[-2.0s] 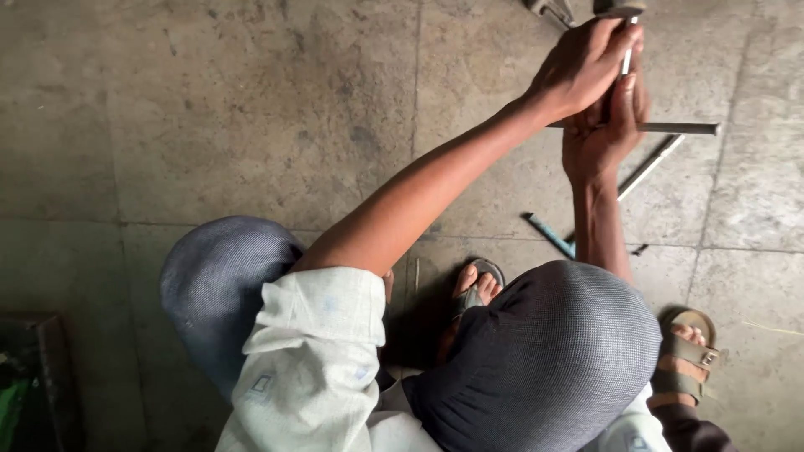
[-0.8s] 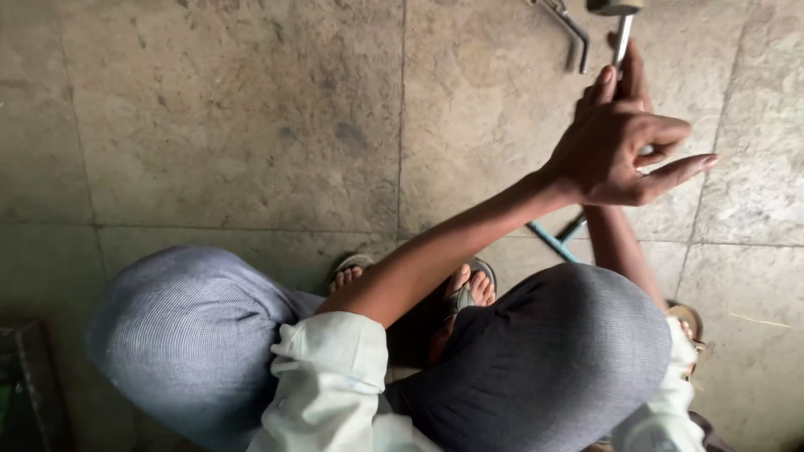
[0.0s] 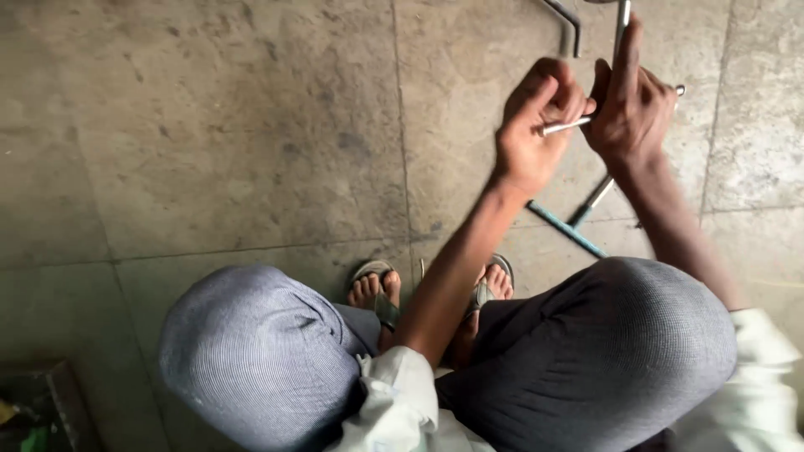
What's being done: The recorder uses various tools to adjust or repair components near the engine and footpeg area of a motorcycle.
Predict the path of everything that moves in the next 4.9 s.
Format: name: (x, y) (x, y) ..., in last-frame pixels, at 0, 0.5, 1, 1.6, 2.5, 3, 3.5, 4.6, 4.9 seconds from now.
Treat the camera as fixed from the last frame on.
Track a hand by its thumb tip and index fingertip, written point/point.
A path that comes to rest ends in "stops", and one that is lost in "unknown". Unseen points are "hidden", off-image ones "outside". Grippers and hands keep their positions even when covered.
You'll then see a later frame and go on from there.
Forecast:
silver T-handle socket wrench: (619, 45) (632, 51) (613, 59) (615, 67) (630, 55) (662, 14) (555, 113) (507, 122) (507, 122)
blue-handled T socket wrench: (603, 188) (603, 188) (603, 188) (603, 188) (603, 188) (603, 188) (603, 188) (643, 164) (655, 147)
left hand: (544, 75)/(565, 81) (612, 34)/(617, 11) (602, 31)/(605, 27) (604, 32)/(585, 64) (682, 161)/(641, 159) (666, 149)/(644, 115) outside (448, 124)/(444, 89) (447, 182)/(442, 155)
right hand: (603, 73)/(637, 19) (634, 62)/(617, 30) (629, 71)/(597, 73) (629, 77)/(607, 49) (577, 122)/(567, 131) (597, 129)/(591, 123) (534, 160)/(521, 158) (614, 163)/(629, 158) (615, 154)/(621, 148)

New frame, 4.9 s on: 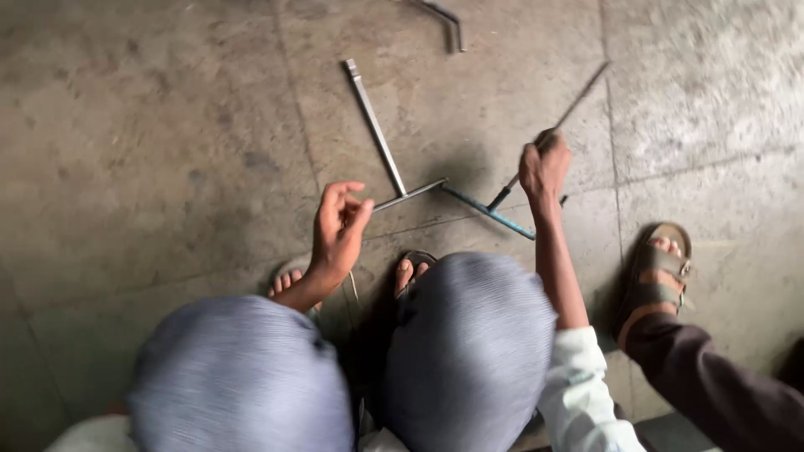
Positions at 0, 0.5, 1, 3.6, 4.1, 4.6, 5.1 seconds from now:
blue-handled T socket wrench: (546, 138) (398, 120) (184, 80) outside outside outside outside
left hand: (374, 205)/(366, 183) (350, 189)/(343, 146) (163, 132)/(186, 136) outside outside (232, 29)/outside outside
right hand: (533, 151)/(537, 145) (433, 135)/(441, 124) (314, 38)/(322, 51) unknown

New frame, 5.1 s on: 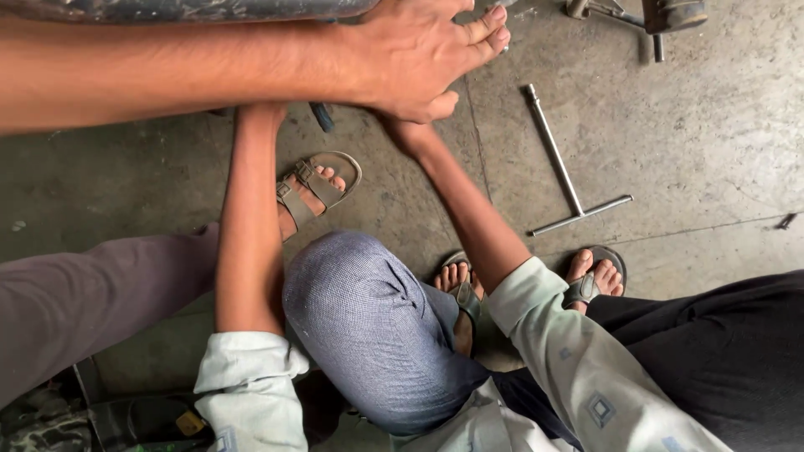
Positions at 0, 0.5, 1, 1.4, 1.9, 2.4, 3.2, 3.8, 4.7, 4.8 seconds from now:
silver T-handle socket wrench: (555, 153) (555, 153) (555, 153) (555, 153) (555, 153) (555, 153) (555, 153) (518, 179) (542, 111) (551, 96)
blue-handled T socket wrench: (269, 37) outside (434, 46) (431, 59) (448, 58) (444, 151) (451, 155) (388, 101) stops
left hand: (317, 83)/(318, 42) (337, 71)/(333, 35) (402, 119)/(426, 91) (421, 163)/(467, 126) (412, 145)/(449, 110) (436, 99)/(488, 47) (406, 67)/(463, 34) (495, 147)/(495, 152) (529, 129)/(541, 107) (542, 129)/(550, 95)
right hand: (385, 61)/(365, 71) (353, 83)/(345, 88) (484, 42)/(448, 30) (458, 53)/(450, 37) (443, 64)/(427, 61) (450, 135)/(446, 132) (481, 174)/(484, 160) (527, 222)/(514, 208) (533, 219)/(537, 198) (549, 209)/(552, 190)

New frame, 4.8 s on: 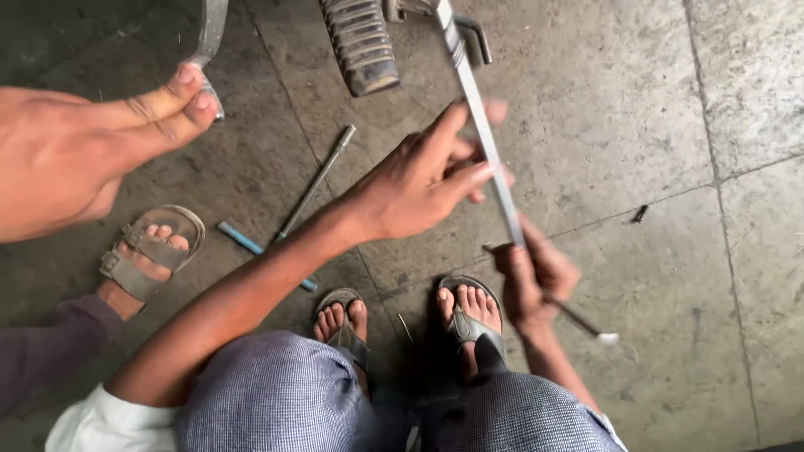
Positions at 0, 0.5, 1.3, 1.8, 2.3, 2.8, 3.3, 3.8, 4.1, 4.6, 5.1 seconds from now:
silver T-handle socket wrench: (485, 136) (431, 99) (415, 93) (413, 97) (410, 79) (377, 90) (415, 67) (440, 62) (488, 86) (485, 65) (478, 57)
left hand: (485, 161)/(492, 105) (446, 140)/(389, 27) (453, 142)/(387, 40) (449, 153)/(388, 49) (534, 178)/(521, 110) (467, 217)/(426, 221) (432, 197)/(394, 205) (434, 77)/(439, 112) (474, 46)/(493, 81) (573, 161)/(529, 93) (576, 186)/(573, 142)
right hand: (512, 239)/(515, 209) (479, 143)/(458, 115) (442, 114)/(426, 84) (451, 123)/(420, 85) (439, 131)/(438, 80) (406, 129)/(404, 71) (435, 139)/(446, 60) (477, 112)/(463, 55) (538, 159)/(564, 108) (526, 127)/(478, 74) (382, 155)/(368, 119)

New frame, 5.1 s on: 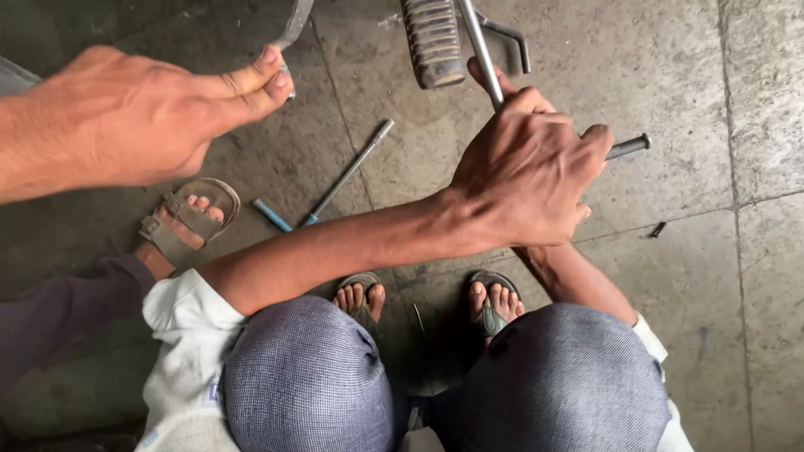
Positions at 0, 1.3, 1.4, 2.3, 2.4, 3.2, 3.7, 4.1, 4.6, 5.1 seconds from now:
silver T-handle socket wrench: (485, 60) outside outside outside outside (543, 18) (537, 23) outside outside outside
left hand: (575, 200)/(576, 155) outside outside outside outside outside outside outside outside outside
right hand: (381, 152)/(370, 114) (548, 127)/(651, 59) (521, 124)/(598, 56) (524, 151)/(542, 143) (499, 160)/(539, 129) (571, 107)/(623, 36) (560, 126)/(612, 67) (612, 85)/(665, 77) (571, 16)/outside (574, 120)/(558, 29)

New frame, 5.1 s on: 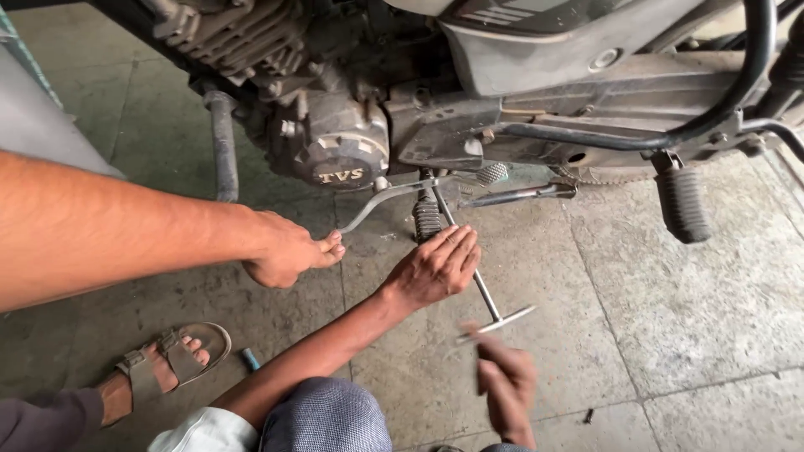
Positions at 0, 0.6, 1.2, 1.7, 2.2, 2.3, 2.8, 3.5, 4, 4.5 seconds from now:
left hand: (468, 252)/(473, 241) (465, 251)/(466, 241) (466, 252)/(465, 241) (479, 272)/(469, 262) (487, 262)/(457, 269) (487, 263)/(458, 268) (485, 250)/(456, 258) (485, 245)/(457, 249) (486, 245)/(458, 242) (484, 248)/(457, 241)
right hand: (497, 357)/(485, 315) (506, 318)/(509, 291) (498, 331)/(489, 326) (492, 316)/(493, 306) (469, 351)/(462, 331) (490, 342)/(491, 321) (504, 347)/(506, 321) (494, 351)/(491, 348) (480, 375)/(481, 358) (479, 380)/(481, 372)

